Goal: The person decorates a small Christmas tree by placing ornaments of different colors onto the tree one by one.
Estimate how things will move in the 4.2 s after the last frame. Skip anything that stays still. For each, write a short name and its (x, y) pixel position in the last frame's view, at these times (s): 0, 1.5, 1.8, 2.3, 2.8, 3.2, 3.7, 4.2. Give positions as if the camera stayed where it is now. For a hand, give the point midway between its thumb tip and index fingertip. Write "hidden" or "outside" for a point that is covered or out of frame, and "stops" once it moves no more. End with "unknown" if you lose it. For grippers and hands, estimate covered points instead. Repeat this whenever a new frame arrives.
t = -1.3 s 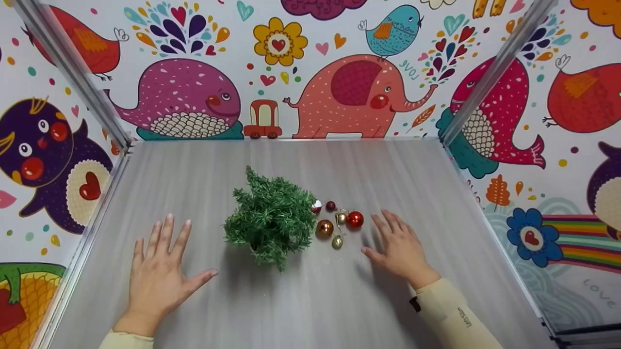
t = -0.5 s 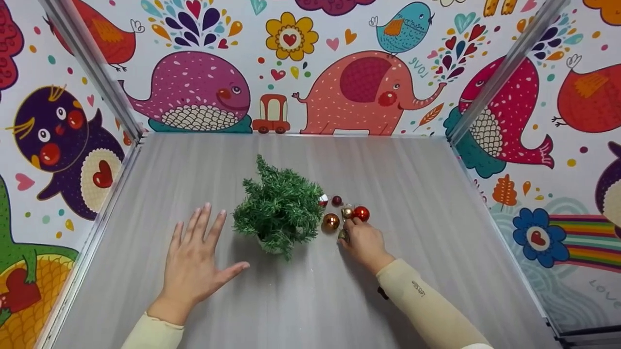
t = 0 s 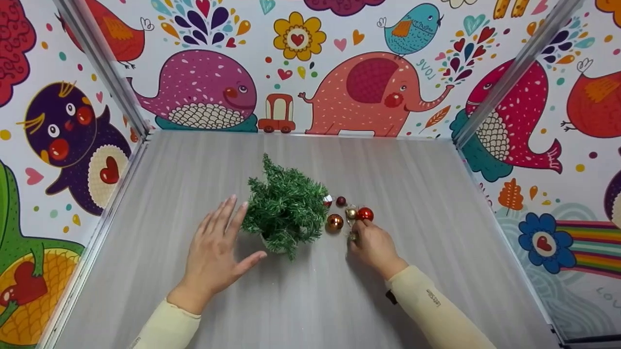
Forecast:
small gold ornament: (352, 236) (337, 242) (326, 244) (311, 246) (298, 248) (300, 249) (287, 258) hidden
left hand: (255, 233) (267, 224) (267, 224) (277, 238) (286, 250) (281, 247) (280, 251) (283, 253)
right hand: (354, 241) (333, 248) (319, 249) (304, 251) (294, 253) (297, 255) (291, 259) (289, 256)

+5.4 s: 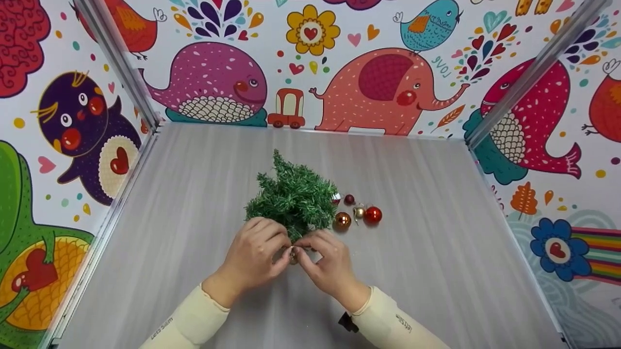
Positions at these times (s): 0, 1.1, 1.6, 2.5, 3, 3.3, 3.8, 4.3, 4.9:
right hand: (296, 251) (299, 252) (297, 255) (302, 241) (302, 240) (302, 243) stops

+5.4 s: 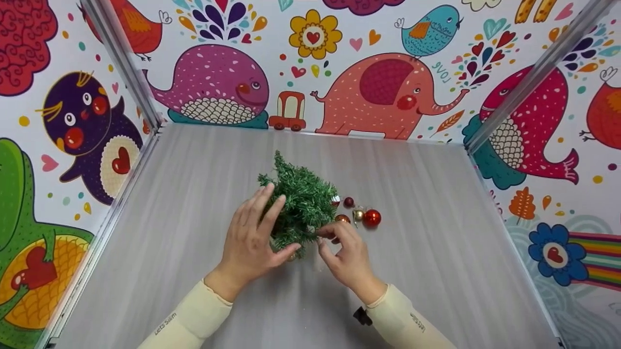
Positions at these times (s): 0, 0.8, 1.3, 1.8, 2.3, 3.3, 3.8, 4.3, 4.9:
left hand: (290, 227) (293, 227) (295, 226) (292, 227) (285, 224) (268, 219) stops
right hand: (320, 242) (381, 226) (373, 220) (369, 219) (371, 221) (373, 221) (372, 221) (373, 221) (377, 216)

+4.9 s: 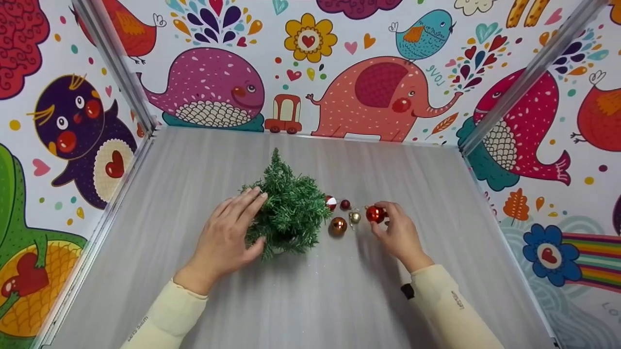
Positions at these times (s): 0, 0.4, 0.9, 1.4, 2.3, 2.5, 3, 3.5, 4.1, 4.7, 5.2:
shiny red ball ornament: (375, 214) (360, 219) (319, 238) (300, 241) (295, 243) (296, 243) (293, 246) (284, 250) (285, 251) (287, 241) (286, 241)
right hand: (373, 218) (360, 224) (320, 243) (303, 246) (299, 249) (299, 248) (295, 248) (291, 246) (286, 242) (293, 226) (295, 224)

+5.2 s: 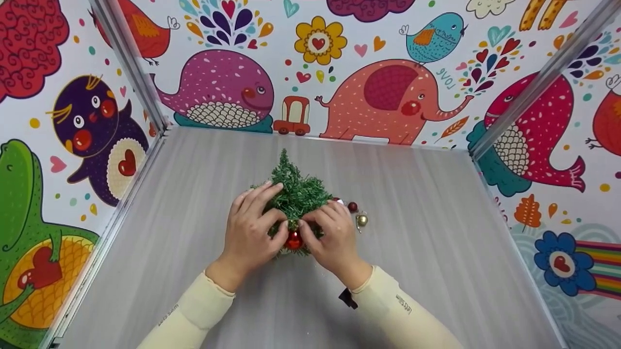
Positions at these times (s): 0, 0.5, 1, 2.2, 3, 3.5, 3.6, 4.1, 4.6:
shiny red ball ornament: (293, 240) (291, 241) (290, 243) (261, 237) stops
left hand: (283, 225) (282, 225) (282, 228) (294, 217) (290, 216) (280, 213) (278, 213) (272, 209) (264, 205)
right hand: (302, 225) (299, 228) (299, 232) (354, 230) (341, 229) stops

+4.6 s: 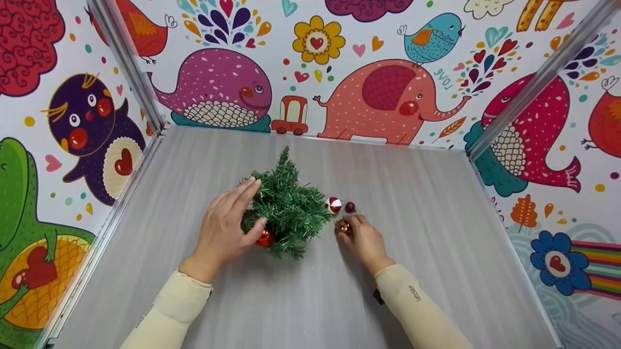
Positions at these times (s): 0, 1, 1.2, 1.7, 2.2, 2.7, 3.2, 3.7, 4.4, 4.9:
shiny bronze ball ornament: (343, 228) (343, 228) (344, 228) (347, 225) (352, 226) (347, 230) (323, 235) (309, 242) (309, 244) (302, 261)
left hand: (261, 205) (257, 203) (257, 202) (258, 204) (261, 204) (269, 210) (286, 224) (295, 238) (285, 238) (281, 240)
right hand: (342, 230) (341, 230) (341, 230) (344, 229) (350, 231) (346, 234) (322, 240) (309, 247) (310, 248) (302, 264)

